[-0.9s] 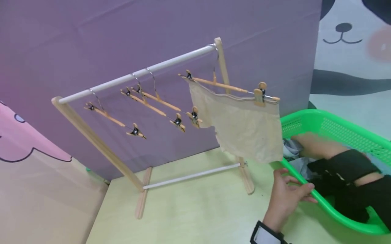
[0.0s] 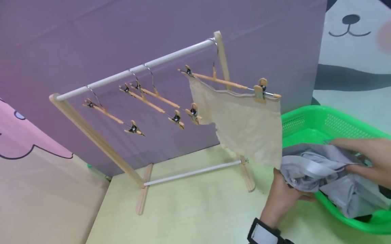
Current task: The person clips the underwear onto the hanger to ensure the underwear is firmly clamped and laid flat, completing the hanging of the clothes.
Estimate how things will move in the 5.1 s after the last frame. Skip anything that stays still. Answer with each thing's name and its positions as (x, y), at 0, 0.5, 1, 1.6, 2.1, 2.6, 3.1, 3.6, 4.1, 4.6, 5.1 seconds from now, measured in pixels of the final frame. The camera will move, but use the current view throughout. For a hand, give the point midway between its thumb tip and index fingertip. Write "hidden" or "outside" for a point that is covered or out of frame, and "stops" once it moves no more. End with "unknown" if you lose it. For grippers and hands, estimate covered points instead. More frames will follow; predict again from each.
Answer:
gray boxer briefs: (320, 163) (304, 189) (281, 188) (267, 190) (293, 185) (304, 204) (278, 202) (266, 207) (244, 205) (245, 203) (244, 230)
left hand: (307, 173) (278, 183) (237, 178) (206, 179) (224, 188) (219, 188) (193, 185) (178, 195) (168, 209) (162, 223) (170, 215)

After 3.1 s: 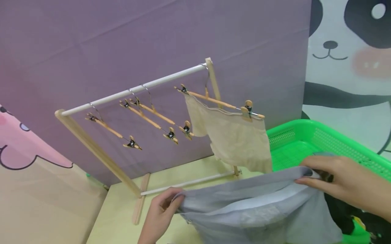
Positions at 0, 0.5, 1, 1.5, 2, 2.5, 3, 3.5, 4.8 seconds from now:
gray boxer briefs: (260, 211) (250, 216) (229, 215) (228, 213) (229, 238) (224, 228) (220, 226) (218, 230) (221, 231)
left hand: (187, 195) (172, 204) (162, 217) (156, 230) (164, 223) (173, 194) (204, 230) (204, 243) (118, 164)
right hand: (300, 182) (290, 175) (278, 169) (291, 173) (275, 189) (257, 183) (238, 221) (244, 242) (248, 243)

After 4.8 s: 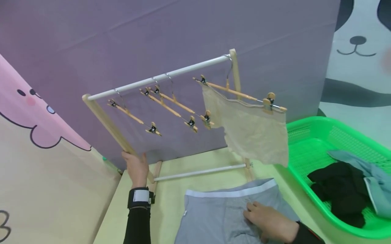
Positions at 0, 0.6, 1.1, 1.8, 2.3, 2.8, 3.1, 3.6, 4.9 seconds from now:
wooden clip hanger: (175, 102) (175, 102) (175, 102) (175, 99) (183, 96) (201, 125) (205, 143) (211, 155) (215, 175)
left hand: (135, 151) (135, 153) (135, 154) (135, 153) (135, 154) (135, 154) (136, 154) (143, 164) (221, 233)
right hand: (258, 231) (238, 199) (211, 125) (203, 115) (216, 118) (229, 143) (232, 157) (237, 167) (240, 177)

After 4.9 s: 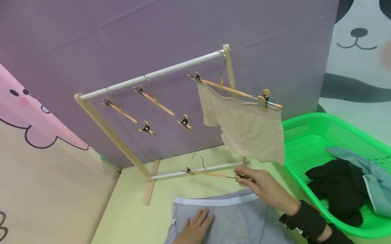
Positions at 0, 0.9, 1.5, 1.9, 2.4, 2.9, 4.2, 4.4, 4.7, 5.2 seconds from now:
gray boxer briefs: (227, 220) (232, 220) (232, 220) (232, 220) (232, 220) (231, 219) (234, 216) stops
wooden clip hanger: (211, 174) (216, 181) (212, 181) (211, 181) (208, 187) (206, 188) (203, 189) stops
left hand: (217, 231) (235, 208) (251, 180) (250, 180) (249, 180) (249, 182) (245, 175) stops
right hand: (236, 176) (243, 180) (246, 181) (246, 184) (248, 186) (255, 195) (252, 193) (252, 193) (251, 190) (250, 188)

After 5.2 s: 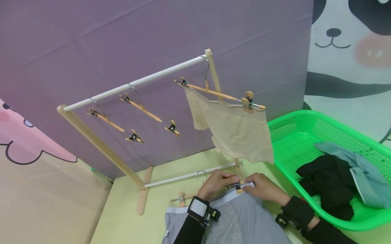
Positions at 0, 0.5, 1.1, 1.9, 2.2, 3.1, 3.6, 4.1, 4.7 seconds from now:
wooden clip hanger: (195, 196) (195, 195) (209, 191) (209, 191) (209, 191) (214, 193) (218, 195) stops
left hand: (239, 178) (239, 178) (221, 176) (181, 198) (179, 206) (182, 208) (187, 207) stops
right hand: (243, 190) (243, 187) (246, 186) (243, 177) (225, 174) (183, 203) (185, 201) (185, 200) (184, 192)

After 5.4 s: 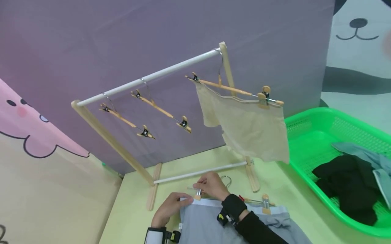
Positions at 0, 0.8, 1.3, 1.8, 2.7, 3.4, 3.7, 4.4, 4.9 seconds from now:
gray boxer briefs: (238, 225) (226, 231) (229, 226) (235, 227) (233, 227) (231, 225) (230, 222) (240, 210) (249, 188)
wooden clip hanger: (239, 198) (235, 199) (214, 195) (226, 197) (222, 195) (218, 192) (219, 188) (227, 170) (228, 150)
left hand: (194, 199) (193, 192) (193, 193) (189, 191) (186, 190) (183, 189) (180, 181) (131, 155) (133, 155)
right hand: (195, 186) (194, 185) (203, 183) (229, 189) (249, 199) (245, 196) (247, 192) (259, 178) (265, 159)

